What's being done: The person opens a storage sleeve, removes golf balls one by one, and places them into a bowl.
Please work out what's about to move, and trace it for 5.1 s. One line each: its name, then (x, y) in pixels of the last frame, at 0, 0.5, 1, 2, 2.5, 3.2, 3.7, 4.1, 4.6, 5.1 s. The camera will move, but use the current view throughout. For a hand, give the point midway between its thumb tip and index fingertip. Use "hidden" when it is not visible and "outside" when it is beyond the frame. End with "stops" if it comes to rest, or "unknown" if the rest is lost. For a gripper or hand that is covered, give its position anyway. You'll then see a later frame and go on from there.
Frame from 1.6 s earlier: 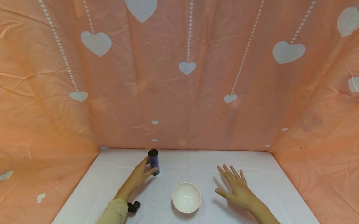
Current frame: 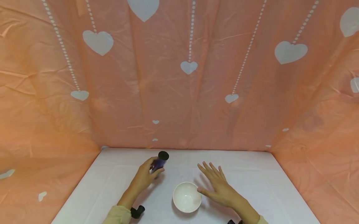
clear plastic storage sleeve: (159, 164) (165, 169) (169, 173) (176, 180) stops
black sleeve cap: (163, 156) (174, 162) (181, 168) (189, 177) (190, 178) stops
blue golf ball: (161, 161) (169, 166) (176, 170) (183, 178) (184, 179) stops
blue golf ball: (157, 166) (163, 170) (167, 174) (173, 181) stops
blue golf ball: (154, 170) (158, 173) (161, 177) (166, 183) stops
left hand: (160, 164) (166, 169) (171, 173) (177, 181) stops
right hand: (196, 177) (193, 174) (190, 172) (187, 177) (188, 179) stops

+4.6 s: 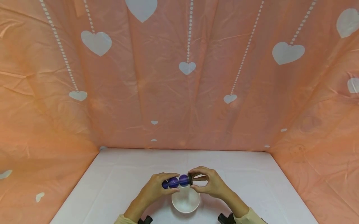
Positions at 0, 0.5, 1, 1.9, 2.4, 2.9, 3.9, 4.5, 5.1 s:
clear plastic storage sleeve: (176, 182) (175, 183) (174, 181) (174, 181) (170, 179) stops
black sleeve cap: (190, 179) (190, 180) (189, 178) (192, 175) (197, 174) (204, 176) (213, 178) stops
blue golf ball: (183, 180) (184, 181) (183, 180) (182, 180) (178, 177) stops
blue golf ball: (173, 182) (173, 183) (172, 182) (171, 182) (168, 179) (165, 179) (166, 181) stops
blue golf ball: (165, 184) (165, 184) (164, 183) (163, 183) (160, 182) stops
left hand: (178, 183) (177, 184) (177, 182) (176, 183) (172, 181) stops
right hand: (187, 181) (188, 181) (188, 180) (190, 176) (195, 175) (202, 177) (210, 178) (211, 180) (212, 183)

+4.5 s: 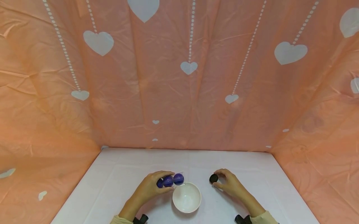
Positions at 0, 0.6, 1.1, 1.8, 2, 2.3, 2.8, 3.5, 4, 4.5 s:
right hand: (212, 180) (213, 183) (212, 181) (203, 177) (201, 178) (198, 179) (192, 183) (189, 184) stops

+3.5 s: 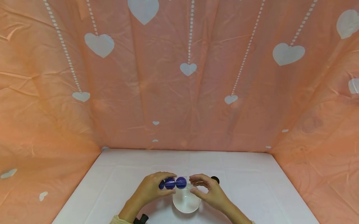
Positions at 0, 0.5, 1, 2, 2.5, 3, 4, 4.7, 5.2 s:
blue golf ball: (181, 183) (181, 184) (183, 184) (184, 182) (185, 183) (190, 183) (192, 184) (193, 189) (193, 190)
blue golf ball: (170, 184) (170, 184) (171, 184) (171, 183) (173, 183) (178, 183) (174, 182) (167, 182) (168, 182)
right hand: (188, 185) (186, 185) (187, 185) (186, 185) (186, 185) (187, 184) (188, 186) (190, 190) (189, 193)

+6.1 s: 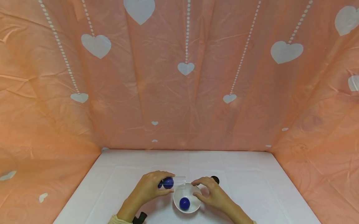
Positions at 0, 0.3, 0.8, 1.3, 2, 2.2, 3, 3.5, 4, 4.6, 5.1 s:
blue golf ball: (168, 183) (168, 183) (168, 182) (170, 182) (174, 182) (176, 182) (188, 182) (187, 183) (189, 183) (192, 186) (193, 188)
blue golf ball: (160, 184) (161, 184) (161, 184) (162, 183) (165, 183) (166, 183) (177, 183) stops
right hand: (191, 190) (190, 187) (188, 185) (187, 184) (186, 184) (186, 184) (186, 184) (186, 184) (187, 185) (191, 187) (192, 190)

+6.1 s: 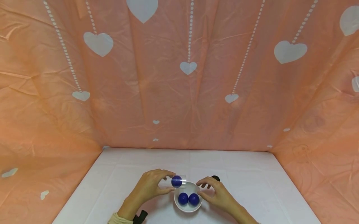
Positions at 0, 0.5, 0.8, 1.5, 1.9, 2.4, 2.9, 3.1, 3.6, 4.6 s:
blue golf ball: (177, 181) (177, 181) (178, 181) (180, 181) (182, 182) (189, 182) (191, 182) (191, 182) (192, 182) (197, 188)
right hand: (195, 189) (193, 186) (191, 185) (188, 184) (187, 183) (187, 183) (187, 183) (188, 183) (189, 184) (194, 189)

